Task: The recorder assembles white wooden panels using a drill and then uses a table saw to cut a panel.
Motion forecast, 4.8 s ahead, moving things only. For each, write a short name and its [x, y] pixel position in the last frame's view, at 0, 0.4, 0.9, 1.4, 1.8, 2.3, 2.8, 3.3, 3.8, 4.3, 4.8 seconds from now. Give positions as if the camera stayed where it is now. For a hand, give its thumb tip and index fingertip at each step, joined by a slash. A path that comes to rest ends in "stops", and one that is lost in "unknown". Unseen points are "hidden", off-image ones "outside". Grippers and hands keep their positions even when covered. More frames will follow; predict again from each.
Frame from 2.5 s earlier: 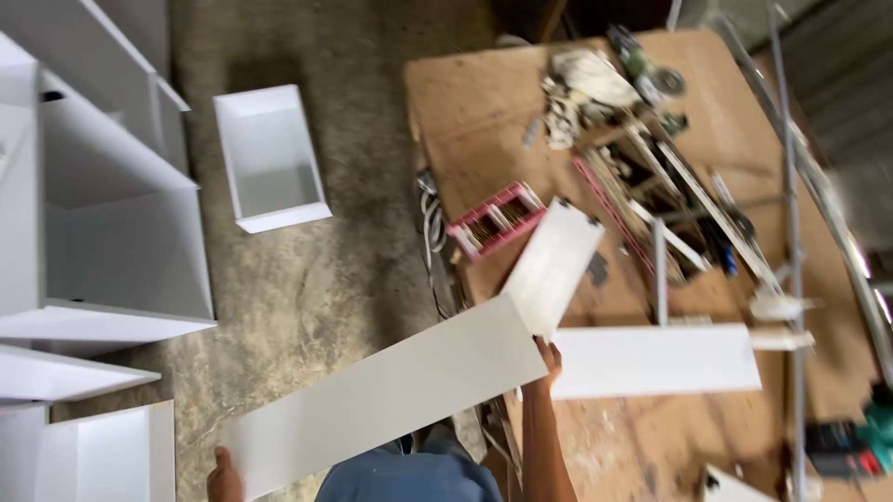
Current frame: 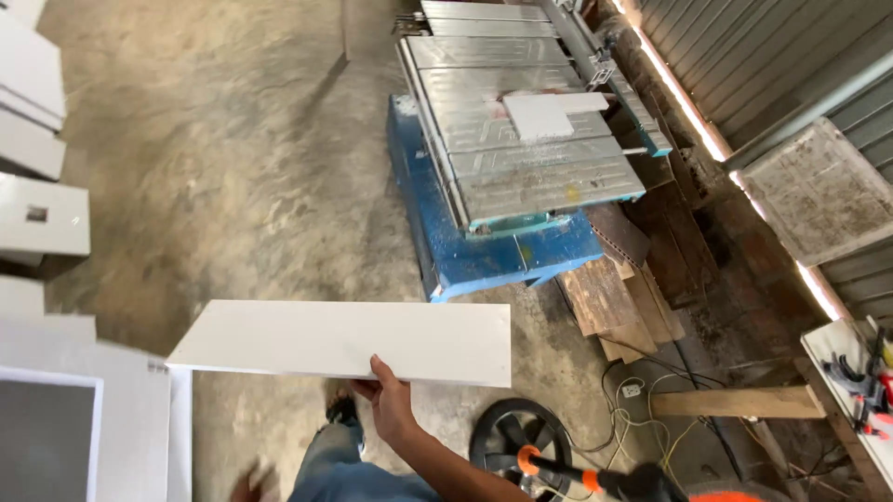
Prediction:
long white panel: [349, 342] [405, 172] [450, 126] [431, 117] [421, 115] [432, 94] [436, 76] [434, 81] [444, 71] [459, 46] [458, 45]
sliding saw carriage with aluminium fence: [551, 17] [551, 17] [551, 17] [551, 17] [561, 40] [548, 48] [513, 27] [488, 23] [480, 22] stops
left hand: [238, 434]/[261, 416] [322, 152]/[331, 160] [383, 18]/[383, 17] outside [537, 22]/[567, 7] [529, 24]/[553, 12] [503, 7]/outside outside outside [429, 13]/[459, 4] [428, 18]/[451, 9]
right hand: [379, 361]/[369, 355] [427, 200]/[421, 197] [457, 137]/[452, 137] [433, 122]/[437, 133] [430, 129]/[425, 135] [436, 108]/[431, 108] [443, 90]/[439, 93] [441, 88]/[439, 91] [448, 79]/[446, 86] [462, 70]/[454, 74] [464, 63]/[446, 64]

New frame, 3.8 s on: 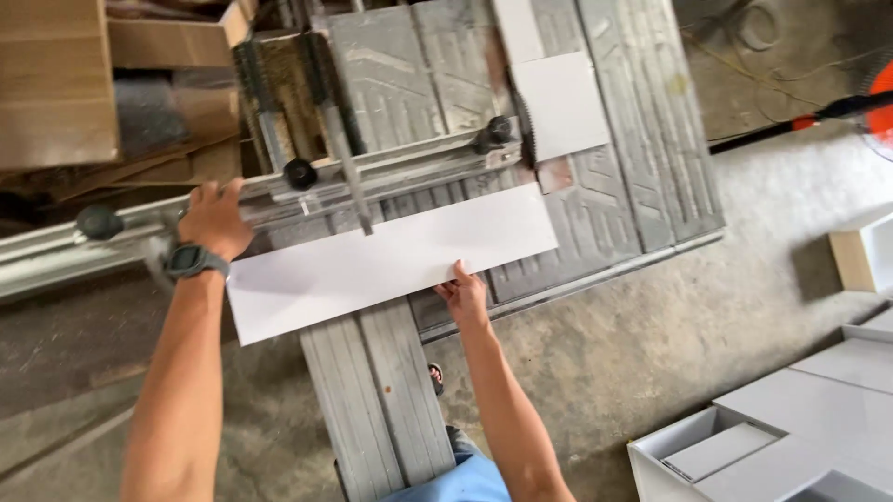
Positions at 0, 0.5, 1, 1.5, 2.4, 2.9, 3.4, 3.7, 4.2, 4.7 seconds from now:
long white panel: [395, 262] [381, 240] [386, 243] [400, 242] [417, 231] [377, 246] stops
grey flip stop with black knob: [147, 251] [147, 251] [147, 251] [147, 251] [147, 251] [137, 252] [100, 252] [95, 250] [63, 244] [113, 240]
left hand: [247, 224]/[239, 178] [335, 306]/[305, 246] [336, 305]/[311, 261] [325, 302]/[279, 280] [192, 308]/[172, 285] [128, 250]/[117, 228] [140, 261]/[130, 239] [128, 257]/[124, 237] [83, 255]/[87, 219] [106, 257]/[90, 222]
right hand: [463, 261]/[454, 261] [456, 238]/[444, 248] [463, 237]/[454, 266] [468, 239]/[457, 264] [482, 232]/[468, 257] [247, 272]/[252, 279] [88, 237]/[132, 229] [103, 242]/[136, 234] [101, 258]/[93, 229] [71, 256]/[60, 219]

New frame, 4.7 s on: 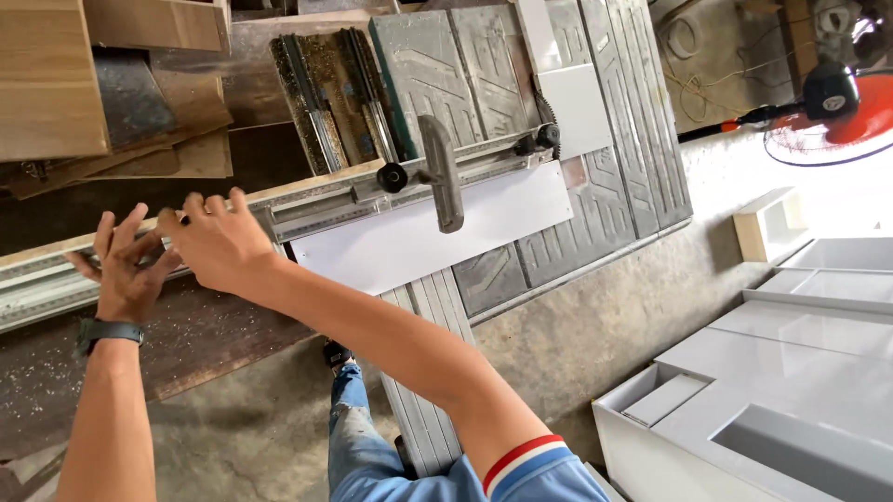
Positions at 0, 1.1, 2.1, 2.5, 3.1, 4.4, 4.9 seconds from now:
long white panel: [435, 229] [435, 229] [435, 229] [435, 229] [435, 229] [424, 210] [418, 175]
sliding saw carriage with aluminium fence: [366, 195] [366, 195] [366, 195] [366, 195] [362, 194] [334, 175] [322, 134]
grey flip stop with black knob: [244, 230] [230, 232] [251, 234] [259, 234] [264, 244] [236, 215] [222, 173]
left hand: [182, 250]/[152, 213] [191, 249]/[182, 217] [215, 255]/[186, 221] [206, 250]/[188, 227] [220, 255]/[193, 211] [198, 241]/[157, 198] [186, 204]/[140, 155]
right hand: [184, 249]/[170, 211] [190, 247]/[194, 211] [246, 208]/[248, 173] [301, 211]/[293, 198] [382, 257]/[379, 242] [462, 212]/[508, 220] [456, 178]/[502, 188]

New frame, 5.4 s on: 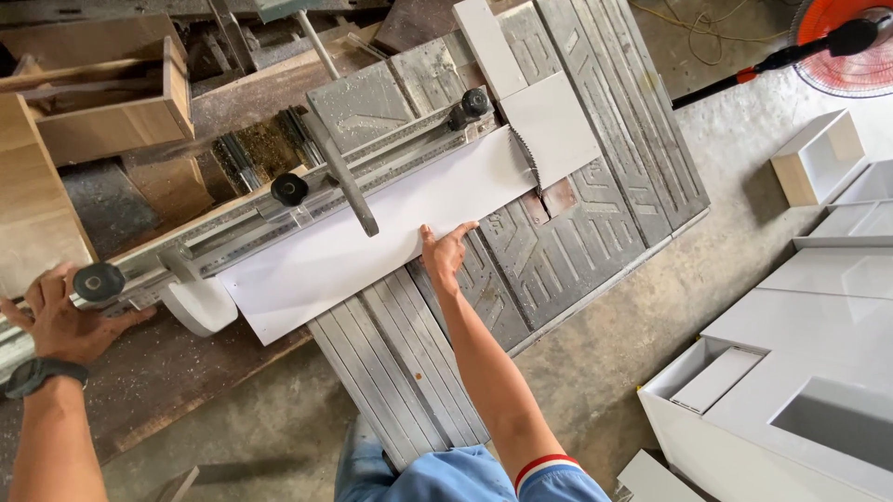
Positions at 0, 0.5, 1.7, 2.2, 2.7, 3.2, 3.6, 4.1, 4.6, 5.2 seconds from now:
left hand: [156, 317]/[99, 281] [164, 314]/[106, 265] [94, 306]/[39, 247] [84, 288]/[95, 273] [115, 292]/[97, 276] [87, 268]/[80, 262] [127, 287]/[114, 252] [125, 274]/[102, 261] [121, 267]/[113, 258] [145, 255]/[112, 263]
right hand: [424, 227]/[480, 223] [427, 227]/[483, 220] [423, 230]/[482, 223] [331, 292]/[329, 305] stops

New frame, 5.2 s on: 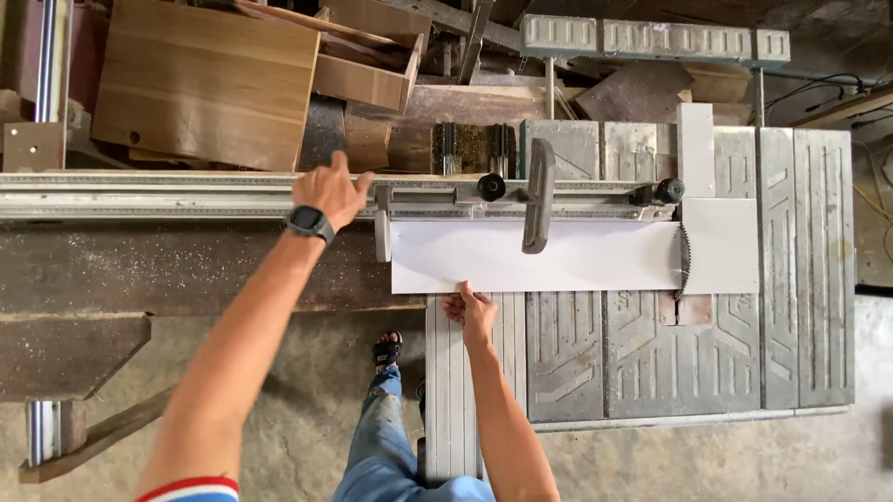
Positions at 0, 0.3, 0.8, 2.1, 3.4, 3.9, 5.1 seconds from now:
long white panel: [536, 257] [536, 255] [530, 255] [532, 256] [521, 310] [512, 338] [773, 374]
sliding saw carriage with aluminium fence: [474, 198] [474, 198] [475, 195] [475, 200] [465, 258] [472, 300] [483, 305]
grey flip stop with black knob: [374, 212] [375, 210] [375, 210] [382, 213] [379, 323] stops
left hand: [368, 179]/[343, 173] [348, 163]/[342, 171] [351, 164]/[342, 173] [353, 170]/[348, 175] [323, 239]/[313, 239] [332, 283]/[320, 289] [724, 388]/[721, 357]
right hand: [466, 279]/[456, 291] [467, 277]/[456, 289] [467, 281]/[456, 293] [469, 282]/[457, 294] [576, 310]/[601, 288] [653, 341]/[706, 346] outside

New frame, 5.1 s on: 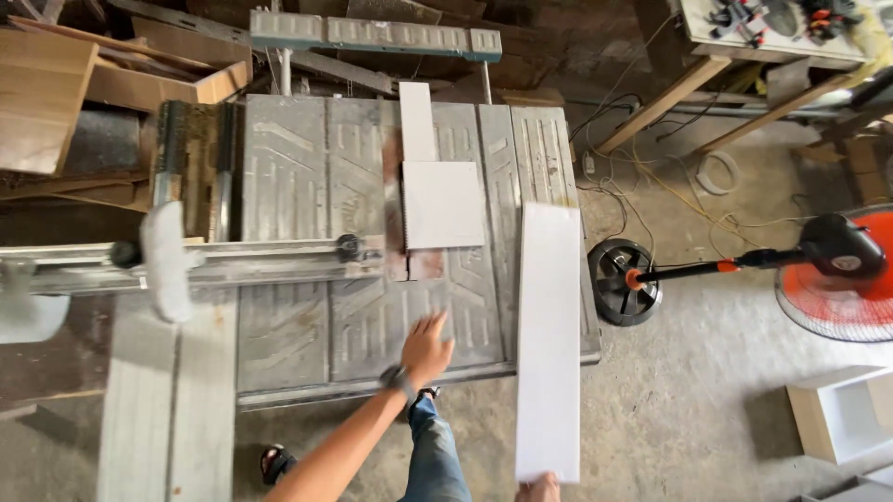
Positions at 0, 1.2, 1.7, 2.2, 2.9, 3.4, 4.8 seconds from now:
long white panel: [550, 343] [550, 219] [550, 219] [543, 261] [508, 276] [428, 391] [273, 312]
square white offcut: [444, 204] [562, 280] [565, 259] [587, 308] [587, 286] [569, 283] [541, 283]
narrow white offcut strip: [416, 121] [420, 114] [552, 259] [617, 338] [621, 310] [585, 313] [561, 314]
left hand: [449, 340]/[445, 309] [440, 159]/[416, 138] [562, 315]/[554, 278] [538, 363]/[523, 355] [459, 373]/[460, 353] outside/[315, 496] [124, 371]/[85, 349]
right hand: [554, 486]/[545, 482] [592, 313]/[603, 304] [591, 288]/[587, 279] [608, 338]/[610, 333] [613, 309]/[621, 298] [556, 322]/[521, 317] [362, 335]/[346, 344]

